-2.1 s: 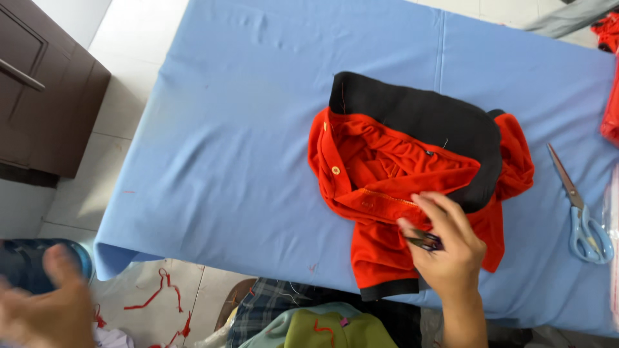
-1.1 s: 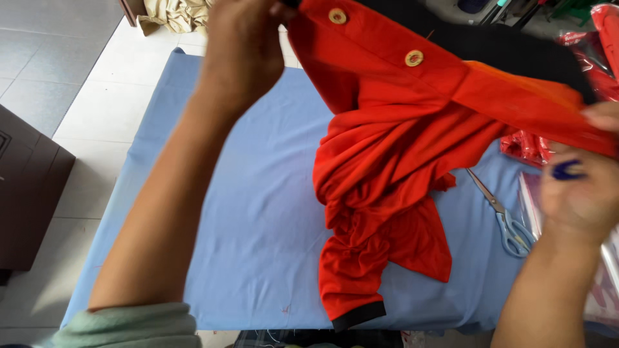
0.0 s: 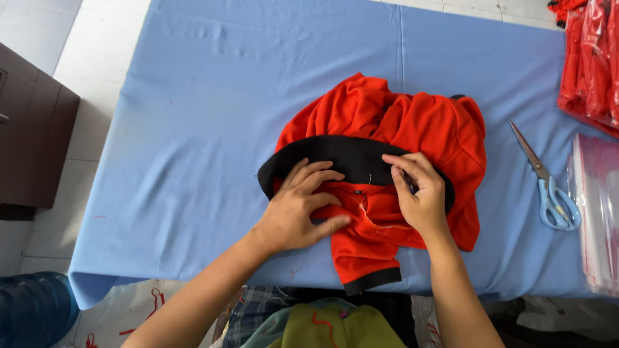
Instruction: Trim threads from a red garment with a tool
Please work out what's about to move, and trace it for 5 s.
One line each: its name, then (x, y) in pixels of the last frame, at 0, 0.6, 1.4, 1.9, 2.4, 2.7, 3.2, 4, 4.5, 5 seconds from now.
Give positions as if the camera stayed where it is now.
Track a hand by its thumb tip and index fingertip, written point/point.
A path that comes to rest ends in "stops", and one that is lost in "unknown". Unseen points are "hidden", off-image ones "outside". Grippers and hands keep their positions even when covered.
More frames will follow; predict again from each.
red polo shirt with black collar: (377, 174) (370, 173) (364, 174) (364, 172) (363, 171) (362, 171) (365, 172) stops
small black thread snips: (409, 181) (395, 235) (367, 237) (371, 231) (370, 232) (373, 229) (377, 257) (373, 248) (356, 224) (382, 222)
left hand: (352, 220)/(336, 206) (368, 220)/(365, 211) (346, 218)/(344, 222) (356, 232)/(348, 234) (355, 232)/(350, 234) (349, 230)/(349, 234) (339, 212)/(343, 214) (337, 209)/(340, 215) (339, 215)/(341, 217) (337, 198)/(340, 198)
right hand: (394, 169)/(384, 158) (370, 228)/(371, 229) (359, 243)/(366, 236) (368, 236)/(375, 229) (367, 236)/(375, 227) (370, 232)/(375, 225) (355, 234)/(358, 226) (355, 246)/(357, 234) (352, 233)/(358, 228) (372, 227)/(379, 242)

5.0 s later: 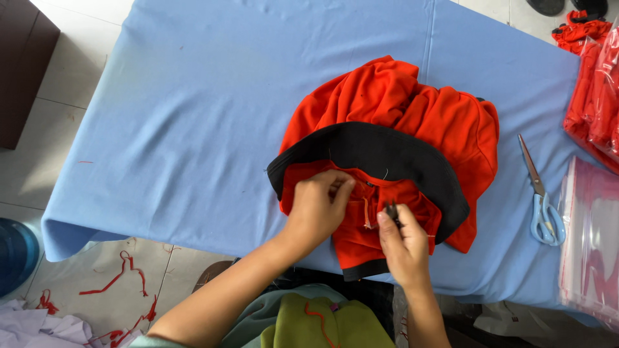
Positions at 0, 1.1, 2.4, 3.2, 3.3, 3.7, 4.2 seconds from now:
small black thread snips: (392, 214) (403, 212) (384, 219) (376, 206) (375, 205) (399, 204) (404, 202)
left hand: (351, 183)/(353, 183) (119, 271)/(113, 259) (360, 192)/(361, 198) (363, 192)/(364, 198) (364, 191)/(365, 197) (359, 175)/(361, 177) (379, 174)/(378, 175)
right hand: (381, 217)/(386, 233) (392, 214)/(393, 228) (368, 219)/(385, 219) (370, 209)/(384, 210) (369, 207)/(381, 209) (392, 204)/(389, 213) (395, 201)/(392, 215)

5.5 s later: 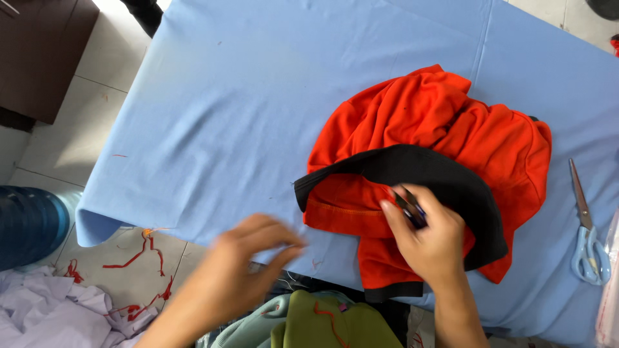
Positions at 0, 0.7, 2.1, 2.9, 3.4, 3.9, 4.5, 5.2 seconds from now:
red polo shirt with black collar: (424, 178) (436, 162) (432, 173) (430, 173) (434, 168) (434, 167) (436, 170) (438, 174)
small black thread snips: (410, 209) (459, 130) (387, 199) (375, 207) (378, 203) (376, 203) (379, 201) (400, 181)
left hand: (301, 253)/(304, 247) (366, 172)/(359, 140) (365, 188)/(357, 191) (363, 186)/(359, 191) (359, 186)/(356, 191) (360, 187)/(355, 192) (342, 161)/(342, 168) (334, 176)/(342, 183)
right hand: (386, 205)/(398, 194) (437, 124)/(451, 130) (377, 201)/(392, 183) (371, 214)/(382, 211) (371, 205)/(383, 198) (370, 206)/(381, 205) (374, 205)/(381, 204) (392, 183)/(392, 185)

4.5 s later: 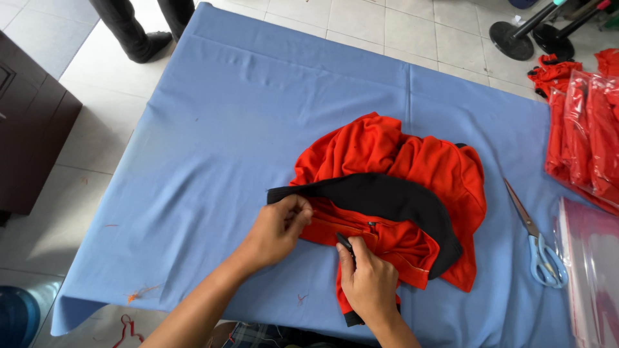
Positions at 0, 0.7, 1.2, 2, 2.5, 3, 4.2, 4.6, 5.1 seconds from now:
small black thread snips: (344, 243) (357, 222) (358, 222) (310, 228) (301, 230) (331, 206) (363, 228) stops
left hand: (305, 213)/(306, 219) (301, 227)/(308, 232) (287, 230)/(284, 215) (283, 218)/(278, 223) (285, 222)/(278, 227) (247, 246)/(249, 253) (326, 237)/(324, 241) (333, 245)/(329, 244) (318, 241)/(326, 243)
right hand: (340, 247)/(347, 246) (350, 225)/(352, 226) (348, 223)/(352, 222) (297, 231)/(309, 225) (296, 234)/(307, 231) (330, 212)/(324, 219) (354, 231)/(356, 240) stops

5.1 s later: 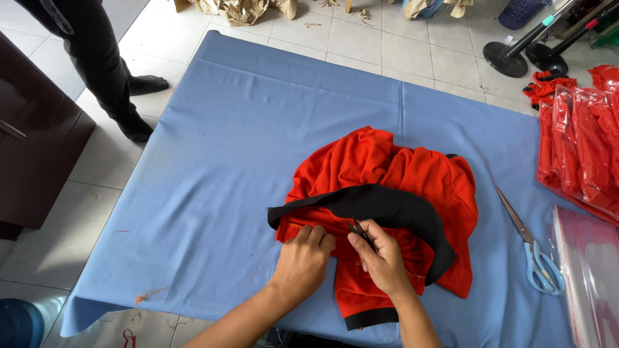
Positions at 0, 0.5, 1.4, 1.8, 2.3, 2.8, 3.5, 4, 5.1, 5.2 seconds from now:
small black thread snips: (361, 233) (355, 252) (342, 254) (364, 249) (360, 251) (362, 250) (362, 249) (319, 200) (311, 196) (311, 196)
left hand: (317, 247)/(325, 249) (322, 241)/(324, 245) (319, 241)/(322, 246) outside (319, 242)/(317, 245) (305, 249)/(318, 248) (255, 241)/(242, 266) (295, 218)/(277, 172) (284, 192)/(285, 196) (283, 192)/(284, 195)
right hand: (351, 235)/(356, 247) (340, 255)/(349, 247) (338, 257)/(344, 257) (355, 254)/(358, 260) (348, 252)/(355, 262) (351, 252)/(357, 262) (351, 252)/(356, 261) (298, 202)/(302, 181) (290, 191)/(292, 191) (291, 192)/(292, 194)

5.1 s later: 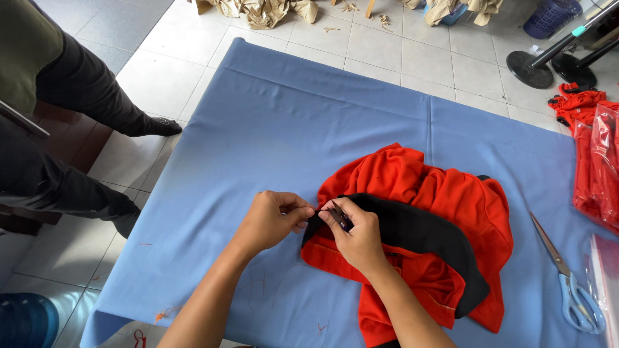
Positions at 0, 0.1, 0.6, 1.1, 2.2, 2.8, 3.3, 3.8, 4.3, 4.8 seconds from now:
small black thread snips: (339, 217) (338, 217) (342, 215) (336, 219) (329, 209) (326, 206) stops
left hand: (310, 211)/(310, 214) (309, 210)/(309, 213) (312, 214)/(311, 209) (320, 205)/(320, 205) (318, 200)/(318, 203) (316, 198)/(314, 201) (315, 199)/(313, 201) (316, 198)/(314, 200) (316, 196)/(315, 198) (319, 196)/(319, 197)
right hand: (318, 211)/(319, 211) (318, 212)/(319, 213) (324, 209)/(324, 211) (317, 217)/(323, 212) (326, 218)/(335, 214) (322, 211)/(331, 211) (322, 210)/(330, 213) (322, 207)/(331, 207) stops

